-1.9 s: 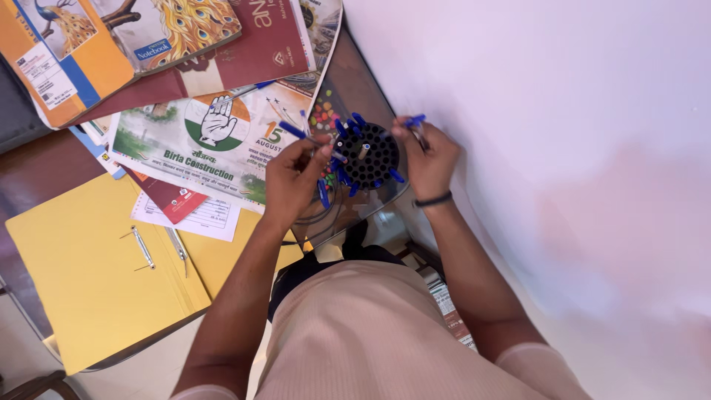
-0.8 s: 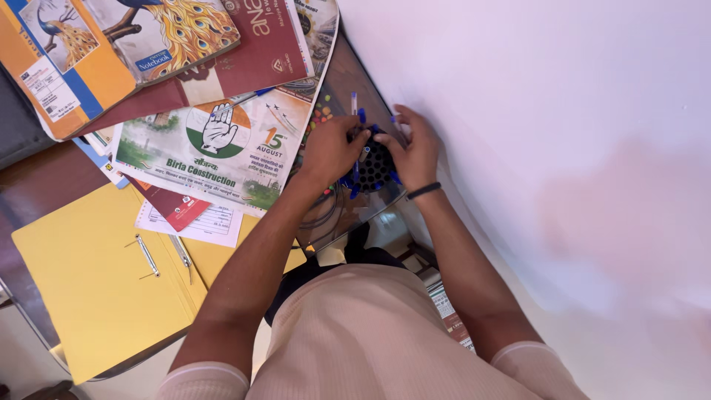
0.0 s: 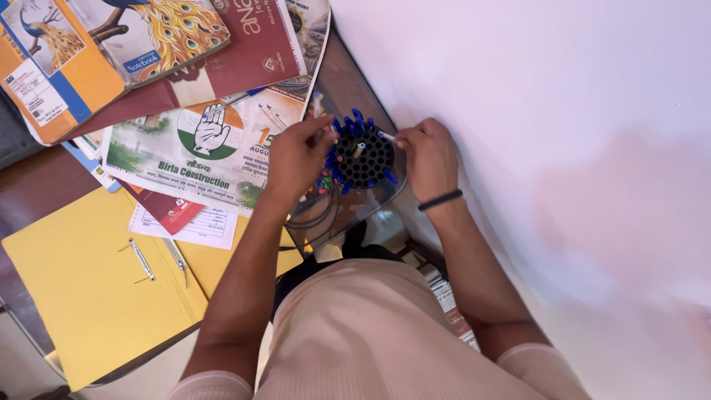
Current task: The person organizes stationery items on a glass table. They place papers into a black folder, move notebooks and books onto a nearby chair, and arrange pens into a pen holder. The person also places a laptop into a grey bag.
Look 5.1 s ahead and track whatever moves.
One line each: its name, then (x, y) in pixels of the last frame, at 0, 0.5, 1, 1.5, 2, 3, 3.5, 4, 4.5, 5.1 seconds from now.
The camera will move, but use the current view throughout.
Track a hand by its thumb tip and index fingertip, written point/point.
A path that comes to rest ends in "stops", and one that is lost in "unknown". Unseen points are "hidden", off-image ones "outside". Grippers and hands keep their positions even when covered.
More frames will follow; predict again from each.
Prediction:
blue ballpoint pen: (389, 138) (433, 123) (433, 114) (434, 104) stops
blue ballpoint pen: (248, 94) (248, 94) (248, 94) (248, 94) (248, 94) (344, 135) hidden hidden hidden hidden
yellow and black pen holder: (362, 158) (362, 158) (362, 158) (362, 158) (362, 158) (362, 158) (380, 150) (402, 131) stops
coiled black cable: (314, 209) (314, 209) (314, 209) (314, 209) (314, 209) (314, 209) (314, 209) (320, 146) (309, 171) (265, 189)
left hand: (335, 136)/(330, 118) (297, 153)/(307, 124) (351, 129)/(350, 117) (356, 125)/(351, 117) (273, 103)/(266, 92) (353, 146)/(353, 136) (331, 139)/(345, 145) (356, 187)/(350, 176) (335, 205)/(338, 198) (206, 170)/(202, 163)
right hand: (402, 139)/(398, 138) (395, 133)/(394, 131) (384, 134)/(382, 125) (404, 156)/(404, 150) (404, 153)/(404, 140) (396, 169)/(396, 155) (411, 168)/(409, 155) (418, 180)/(416, 179) (341, 197)/(339, 193) (278, 177)/(276, 174)

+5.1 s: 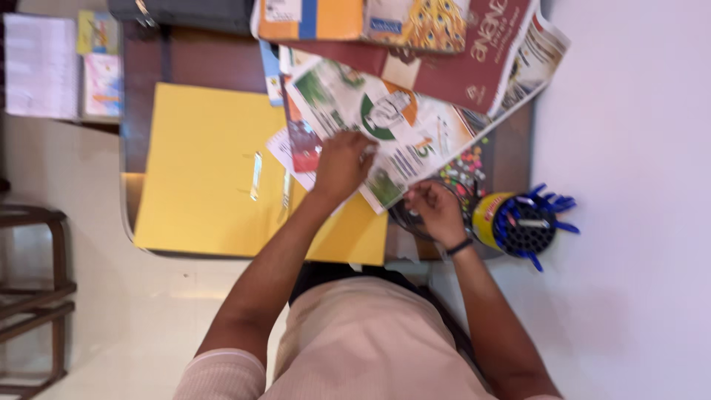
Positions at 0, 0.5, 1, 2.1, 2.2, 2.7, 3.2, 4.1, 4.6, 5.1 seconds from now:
coiled black cable: (420, 208) (391, 145) stops
peacock cover notebook: (362, 22) outside outside (45, 148) (14, 131) (34, 78) (52, 70) (23, 70) stops
left hand: (372, 156)/(373, 148) (339, 36)/(342, 10) outside (65, 183)/(74, 177) (34, 168)/(40, 161) (44, 113)/(38, 107) (55, 99)/(44, 91) (108, 156)/(116, 150) (170, 175)/(178, 172) (287, 135)/(292, 131)
right hand: (413, 195)/(411, 191) (361, 114)/(359, 112) (365, 138)/(364, 137) (117, 185)/(138, 159) (100, 180)/(116, 157) (85, 114)/(96, 99) (87, 108)/(97, 95) (141, 179)/(144, 176) (231, 202)/(232, 197) (332, 153)/(332, 150)

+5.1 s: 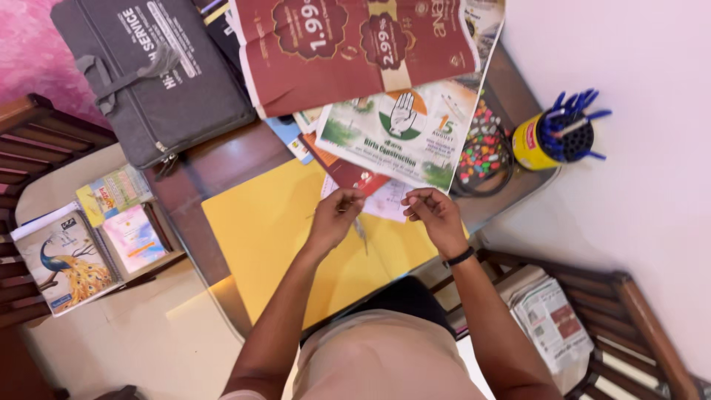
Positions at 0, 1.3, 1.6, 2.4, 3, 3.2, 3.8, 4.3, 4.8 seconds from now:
maroon jewellery ad newspaper: (353, 47) (341, 130) (344, 123) (324, 231) (376, 319) (400, 294) (422, 362) (517, 373) (550, 340)
left hand: (362, 203)/(362, 197) (328, 198)/(309, 193) (323, 188)/(305, 179) (243, 216)/(237, 205) (376, 266)/(354, 244) (343, 282)/(367, 278) (374, 325)/(378, 322) (467, 354)/(463, 343) (506, 329)/(501, 315)
right hand: (414, 200)/(410, 198) (389, 96)/(378, 58) (404, 98)/(385, 62) (458, 166)/(463, 150) (398, 265)/(396, 253) (451, 250)/(463, 240) (482, 364)/(479, 352) outside (560, 381)/(564, 376)

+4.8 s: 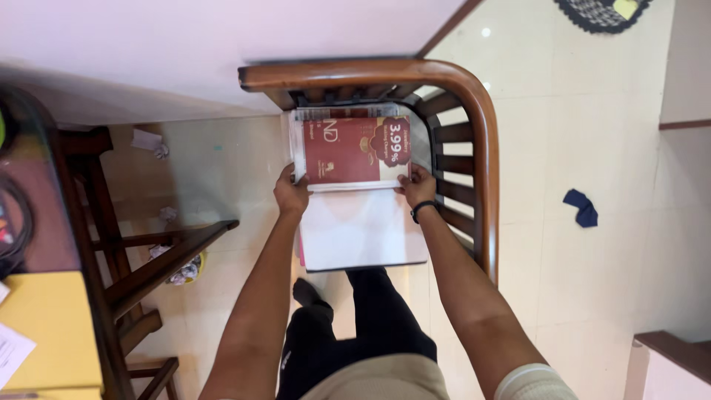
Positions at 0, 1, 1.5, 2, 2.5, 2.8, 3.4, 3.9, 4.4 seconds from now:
maroon jewellery ad newspaper: (352, 150) (373, 110) stops
left hand: (307, 175)/(297, 162) (209, 276)/(212, 264) outside outside outside outside outside outside outside
right hand: (398, 173)/(403, 162) (223, 261)/(219, 255) outside outside outside outside unknown

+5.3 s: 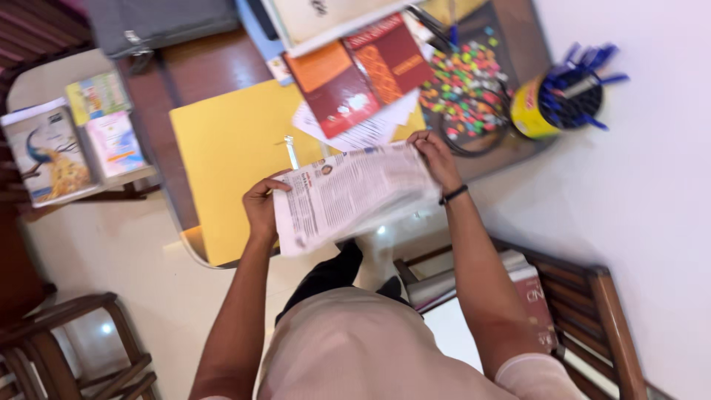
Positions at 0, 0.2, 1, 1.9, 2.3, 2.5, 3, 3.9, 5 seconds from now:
newspaper with green hand ad: (355, 194) (397, 219) (531, 312) (527, 317) stops
cream newspaper with orange 100 ad: (333, 17) (333, 17) (333, 17) (333, 17) (333, 17) (333, 17) (333, 17) outside (311, 125)
left hand: (288, 186)/(288, 186) (326, 183)/(332, 174) (478, 292)/(482, 272) (490, 310)/(494, 308) (467, 300)/(470, 296) (406, 263)/(409, 258) (297, 178)/(300, 175) (250, 96)/(239, 94) (250, 250)/(240, 237)
right hand: (416, 141)/(410, 139) (449, 199)/(455, 184) (524, 349)/(531, 347) (533, 340)/(534, 338) (488, 315)/(489, 310) (460, 266)/(461, 261) (386, 175)/(385, 170) (386, 119)/(383, 116) (371, 164)/(376, 155)

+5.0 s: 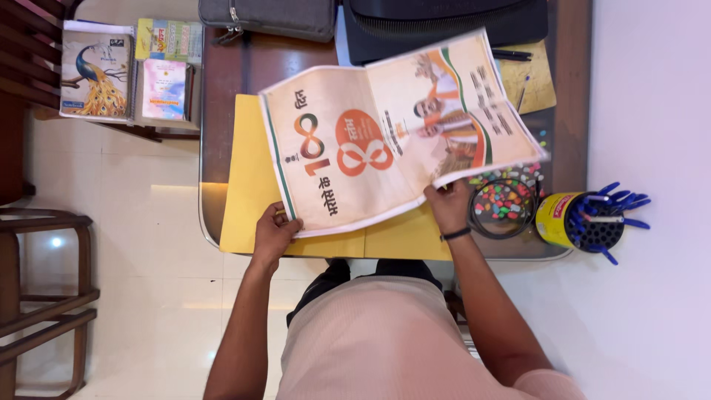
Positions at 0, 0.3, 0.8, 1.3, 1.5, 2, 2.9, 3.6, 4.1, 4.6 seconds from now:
cream newspaper with orange 100 ad: (394, 136) (389, 155) (347, 154) (350, 159) (352, 172) (446, 319) (488, 389) (503, 370) stops
light blue Hindi book: hidden hidden (365, 98) (365, 98) (365, 98) (365, 98) (365, 98) (365, 98) (371, 117) (356, 114)
left hand: (298, 221)/(291, 207) (296, 222)/(295, 205) (273, 167)/(290, 167) (301, 170)/(299, 162) (299, 183)/(290, 170) (418, 281)/(424, 258) (462, 362)/(473, 344) (422, 327)/(424, 322) (359, 147)/(350, 133) (352, 136)/(339, 127)
right hand: (428, 186)/(435, 180) (387, 218)/(389, 209) (369, 236)/(374, 229) (397, 192)/(413, 165) (414, 202)/(426, 189) (516, 345)/(520, 340) outside (428, 333)/(429, 328) (388, 173)/(402, 157) (352, 181)/(358, 159)

